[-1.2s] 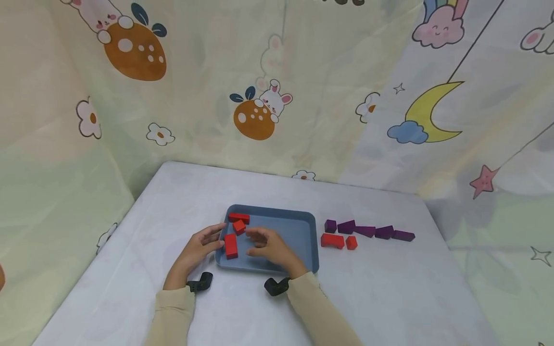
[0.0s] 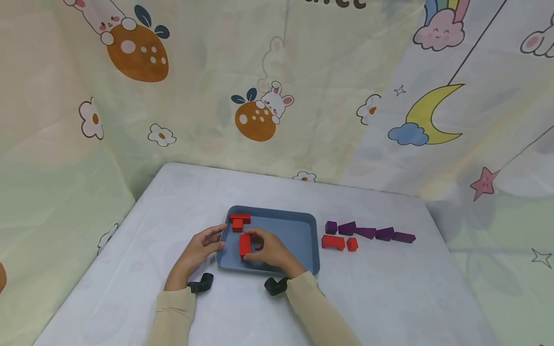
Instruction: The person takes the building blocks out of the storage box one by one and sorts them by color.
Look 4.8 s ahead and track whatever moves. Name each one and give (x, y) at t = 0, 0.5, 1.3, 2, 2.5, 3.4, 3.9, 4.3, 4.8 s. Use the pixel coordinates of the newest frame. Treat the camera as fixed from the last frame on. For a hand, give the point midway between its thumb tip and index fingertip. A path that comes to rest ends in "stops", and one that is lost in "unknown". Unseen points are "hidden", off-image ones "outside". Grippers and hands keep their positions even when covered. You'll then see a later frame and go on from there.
thick red rectangular block: (245, 246) (281, 240) (344, 241) (368, 248) stops
right hand: (245, 246) (282, 239) (345, 240) (372, 247) (372, 248) (325, 224) (288, 213) (268, 213) (250, 217)

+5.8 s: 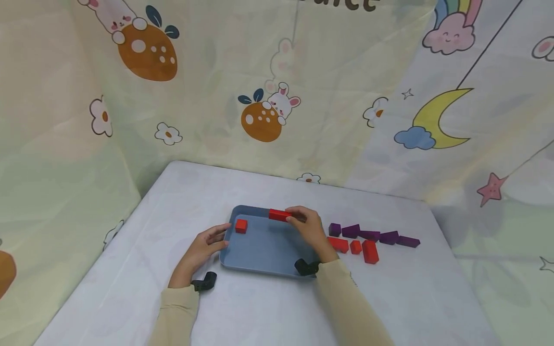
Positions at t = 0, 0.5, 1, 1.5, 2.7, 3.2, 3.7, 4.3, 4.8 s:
long thin red block: (280, 215) (331, 229) (378, 240) (389, 249) stops
right hand: (288, 215) (342, 228) (391, 242) (402, 251) (355, 230) (307, 222) (277, 214) (252, 222) (243, 225)

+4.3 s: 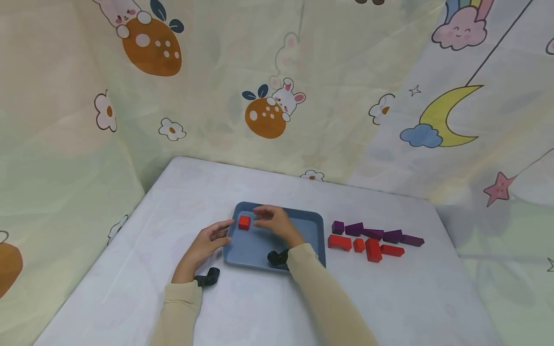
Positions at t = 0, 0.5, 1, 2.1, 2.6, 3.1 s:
small red cube: (244, 223) (244, 222) (255, 218) (355, 231) (398, 240) (416, 250)
right hand: (255, 219) (247, 222) (258, 218) (360, 230) (404, 240) (424, 249)

